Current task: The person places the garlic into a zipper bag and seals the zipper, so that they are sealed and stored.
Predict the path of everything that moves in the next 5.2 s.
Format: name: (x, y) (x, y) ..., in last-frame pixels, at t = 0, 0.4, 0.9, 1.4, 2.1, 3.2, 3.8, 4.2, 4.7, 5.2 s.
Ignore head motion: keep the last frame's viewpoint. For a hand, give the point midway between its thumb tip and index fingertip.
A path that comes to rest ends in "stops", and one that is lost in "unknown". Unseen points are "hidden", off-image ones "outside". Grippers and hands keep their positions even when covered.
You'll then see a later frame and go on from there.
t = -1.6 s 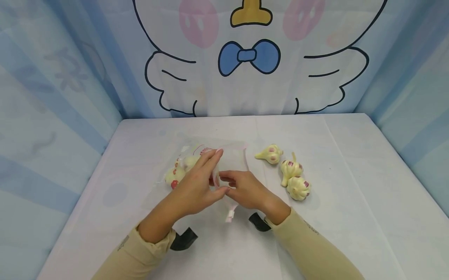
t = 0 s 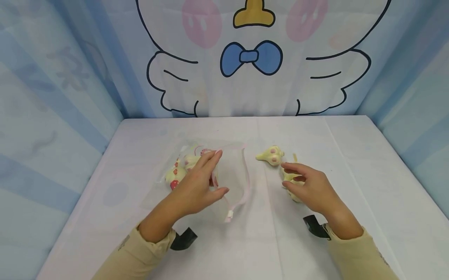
garlic bulb: (295, 194) (295, 194) (295, 194) (298, 189) (298, 190) (262, 184) (249, 187) (240, 191) (234, 189) (226, 184)
right hand: (283, 173) (300, 176) (301, 181) (303, 180) (299, 188) (265, 184) (252, 187) (251, 190) (249, 187) (239, 186)

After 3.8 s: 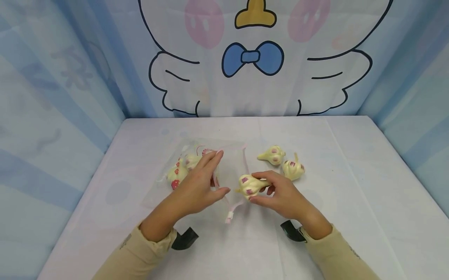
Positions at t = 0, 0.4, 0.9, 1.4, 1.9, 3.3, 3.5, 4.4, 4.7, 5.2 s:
garlic bulb: (250, 186) (241, 191) (235, 188) (226, 183) (224, 181) (222, 184) hidden hidden hidden hidden
right hand: (253, 187) (252, 190) (250, 186) (240, 185) (237, 183) (229, 186) (234, 185) (273, 173) (283, 171) (294, 165)

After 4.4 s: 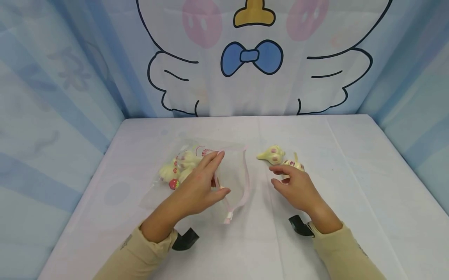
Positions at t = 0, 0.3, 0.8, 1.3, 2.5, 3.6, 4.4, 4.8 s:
garlic bulb: (295, 165) (295, 165) (295, 165) (293, 170) (291, 170) (282, 161) (270, 164) (263, 169)
right hand: (273, 173) (282, 170) (294, 164) (296, 165) (292, 167) (288, 162) (279, 168) (275, 173)

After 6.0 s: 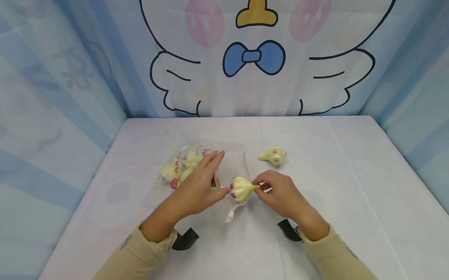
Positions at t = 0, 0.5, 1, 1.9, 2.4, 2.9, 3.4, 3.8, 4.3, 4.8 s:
garlic bulb: (241, 190) (234, 188) (229, 186) (229, 184) (228, 185) (225, 189) (226, 191) (226, 185) stops
right hand: (256, 187) (250, 190) (246, 191) (246, 185) (245, 186) (241, 192) (235, 199) (235, 196) (238, 193) (244, 187)

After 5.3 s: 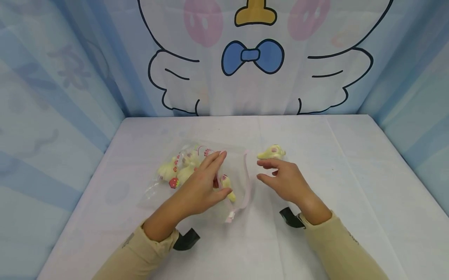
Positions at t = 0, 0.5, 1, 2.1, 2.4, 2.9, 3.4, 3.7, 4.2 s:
garlic bulb: (274, 152) (274, 152) (270, 154) (279, 159) (277, 159) (269, 156) (265, 156) (263, 163) (255, 176)
right hand: (259, 169) (267, 156) (270, 153) (279, 157) (279, 156) (278, 155) (281, 159) (282, 166) (274, 177)

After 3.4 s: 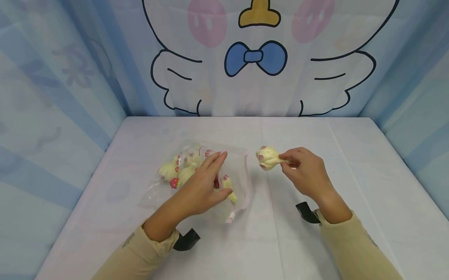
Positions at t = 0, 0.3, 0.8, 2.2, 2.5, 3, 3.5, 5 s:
garlic bulb: (267, 158) (265, 165) (258, 178) (232, 189) (230, 185) (227, 184) (223, 183) (223, 181)
right hand: (282, 161) (283, 168) (276, 179) (246, 192) (244, 189) (240, 187) (235, 188) (244, 179)

